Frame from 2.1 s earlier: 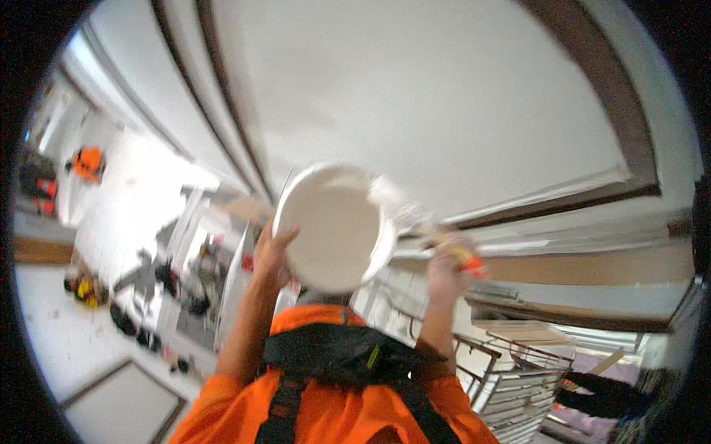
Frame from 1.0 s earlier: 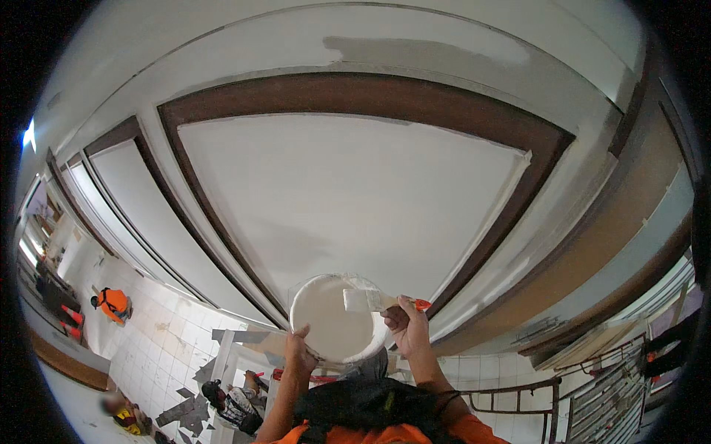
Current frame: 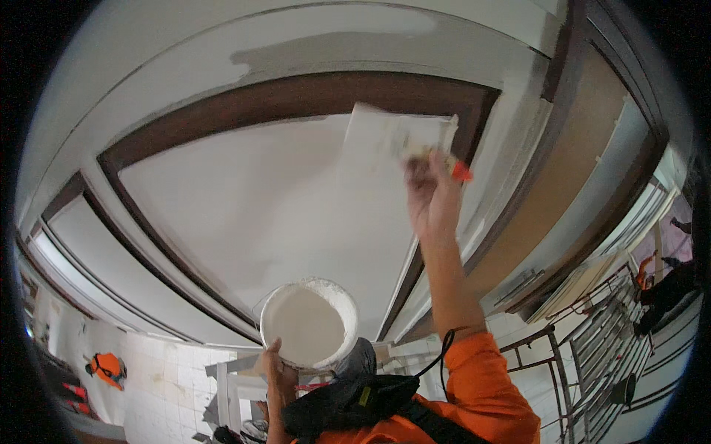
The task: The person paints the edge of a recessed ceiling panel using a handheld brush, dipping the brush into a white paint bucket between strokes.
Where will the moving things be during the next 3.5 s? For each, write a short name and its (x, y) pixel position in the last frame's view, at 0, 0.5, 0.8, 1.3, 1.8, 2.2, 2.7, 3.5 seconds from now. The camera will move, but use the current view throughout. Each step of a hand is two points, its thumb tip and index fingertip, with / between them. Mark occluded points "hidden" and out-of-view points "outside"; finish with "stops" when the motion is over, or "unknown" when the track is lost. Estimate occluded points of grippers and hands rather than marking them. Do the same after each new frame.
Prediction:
paintbrush with orange-tipped handle: (417, 147) (480, 57) (497, 63) (532, 77) (568, 97) (558, 90) (548, 86) (558, 88)
right hand: (439, 154)/(434, 149) (492, 62)/(490, 59) (507, 67)/(504, 64) (541, 79)/(540, 77) (570, 94)/(564, 96) (545, 97)/(556, 89) (540, 90)/(545, 81) (550, 89)/(554, 84)

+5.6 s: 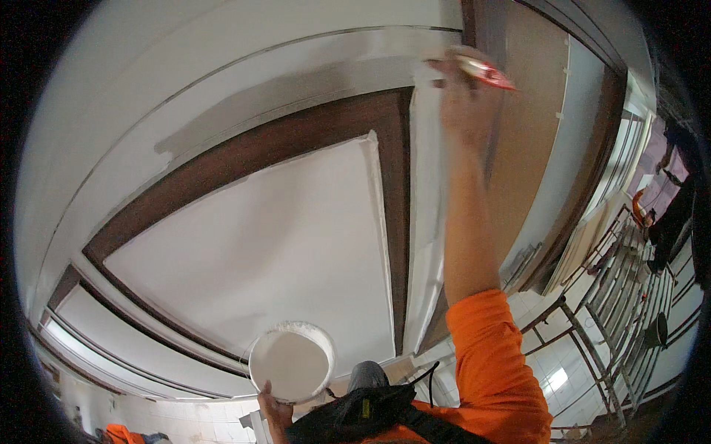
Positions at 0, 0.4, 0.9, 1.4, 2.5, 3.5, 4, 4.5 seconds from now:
white paint bucket: (291, 362) (293, 358) (299, 350) (301, 350) (301, 351) (300, 352) (303, 352) (338, 353)
paintbrush with orange-tipped handle: (458, 61) (439, 58) (497, 65) (468, 77) (459, 87) (461, 150) (469, 125) (415, 296)
left hand: (266, 381)/(273, 372) (266, 378)/(275, 368) (284, 372)/(282, 363) (273, 367)/(282, 359) (273, 369)/(283, 361) (273, 371)/(282, 362) (275, 371)/(284, 363) (305, 364)/(310, 359)
right hand: (441, 59)/(442, 58) (436, 54)/(436, 54) (486, 65)/(493, 61) (461, 78)/(466, 70) (457, 96)/(461, 87) (461, 161)/(461, 154) (466, 138)/(467, 134) (424, 296)/(427, 290)

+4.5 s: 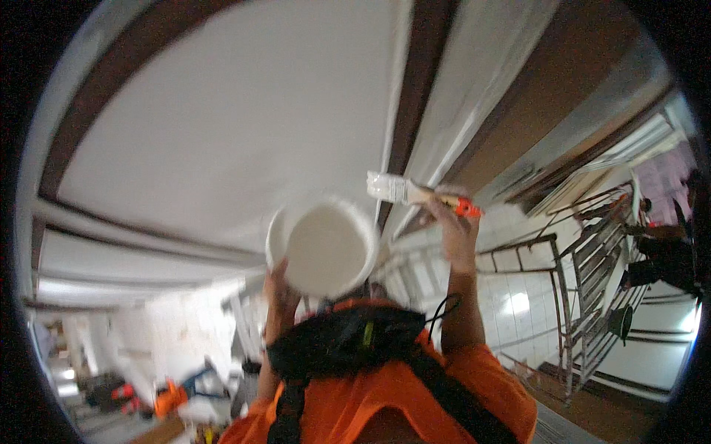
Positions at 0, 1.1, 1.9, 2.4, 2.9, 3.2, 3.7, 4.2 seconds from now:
white paint bucket: (322, 245) (359, 251) (349, 248) (346, 241) (344, 240) (341, 236) (337, 238) (326, 235)
paintbrush with orange-tipped handle: (423, 195) (373, 253) (402, 227) (404, 215) (405, 216) (359, 234) (372, 221) (367, 213)
left hand: (285, 260)/(290, 252) (331, 254)/(325, 236) (317, 256)/(312, 242) (314, 250)/(308, 237) (310, 254)/(303, 239) (310, 252)/(305, 238) (310, 254)/(303, 240) (300, 255)/(294, 241)
right hand: (435, 199)/(438, 191) (372, 259)/(369, 252) (417, 229)/(421, 220) (422, 217)/(428, 205) (407, 224)/(412, 217) (363, 243)/(361, 235) (388, 212)/(385, 211) (380, 208)/(378, 205)

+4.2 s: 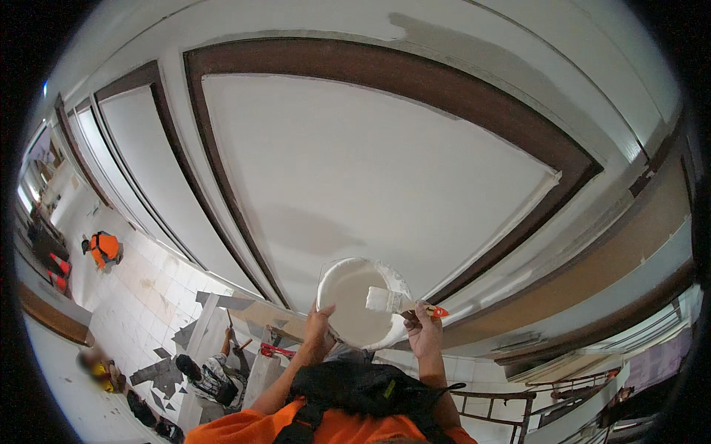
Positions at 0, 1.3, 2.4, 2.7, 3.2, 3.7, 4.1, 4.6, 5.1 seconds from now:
white paint bucket: (363, 303) (344, 303) (339, 304) stops
paintbrush with orange-tipped handle: (407, 305) (483, 85) (482, 22) (447, 10) (465, 16) (460, 18) (484, 25) (448, 7) (458, 6)
left hand: (334, 304)/(333, 292) (314, 305)/(313, 294) (306, 307)/(306, 300) stops
right hand: (420, 306)/(419, 304) (509, 104)/(514, 95) (476, 19)/(486, 17) (437, 1)/(443, 6) (454, 9)/(462, 11) (452, 14)/(462, 19) (483, 18)/(489, 23) (427, 3)/(440, 9) outside/(446, 1)

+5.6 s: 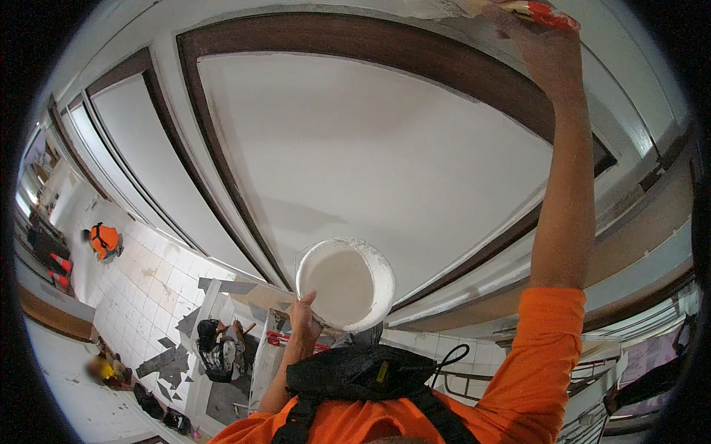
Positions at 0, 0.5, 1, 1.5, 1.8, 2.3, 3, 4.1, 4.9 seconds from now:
paintbrush with orange-tipped handle: (498, 7) (519, 8) (532, 13) (524, 17) (538, 14) (522, 22) (569, 31) (541, 18) (583, 65)
right hand: (491, 8)/(507, 16) outside/(508, 11) (522, 6)/(531, 14) (517, 16)/(528, 20) (531, 11)/(542, 18) (516, 24)/(530, 27) (584, 23)/(582, 34) (549, 2)/(555, 25) (588, 46)/(591, 69)

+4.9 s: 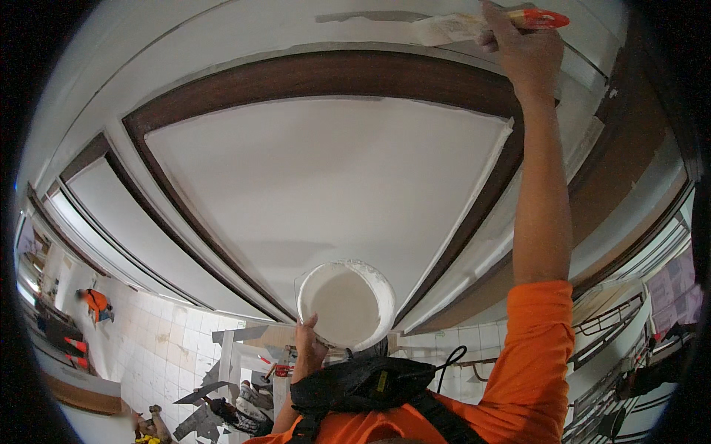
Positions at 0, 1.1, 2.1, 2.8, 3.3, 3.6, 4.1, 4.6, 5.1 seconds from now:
paintbrush with orange-tipped handle: (491, 24) (497, 21) (473, 25) (481, 21) (476, 20) (478, 23) (470, 22) (485, 30) (493, 36)
right hand: (490, 3)/(501, 25) (494, 3)/(505, 21) (469, 6)/(484, 30) (478, 2)/(494, 22) (466, 1)/(476, 15) (461, 10)/(469, 26) (463, 8)/(470, 22) (487, 16)/(488, 33) (486, 23)/(490, 35)

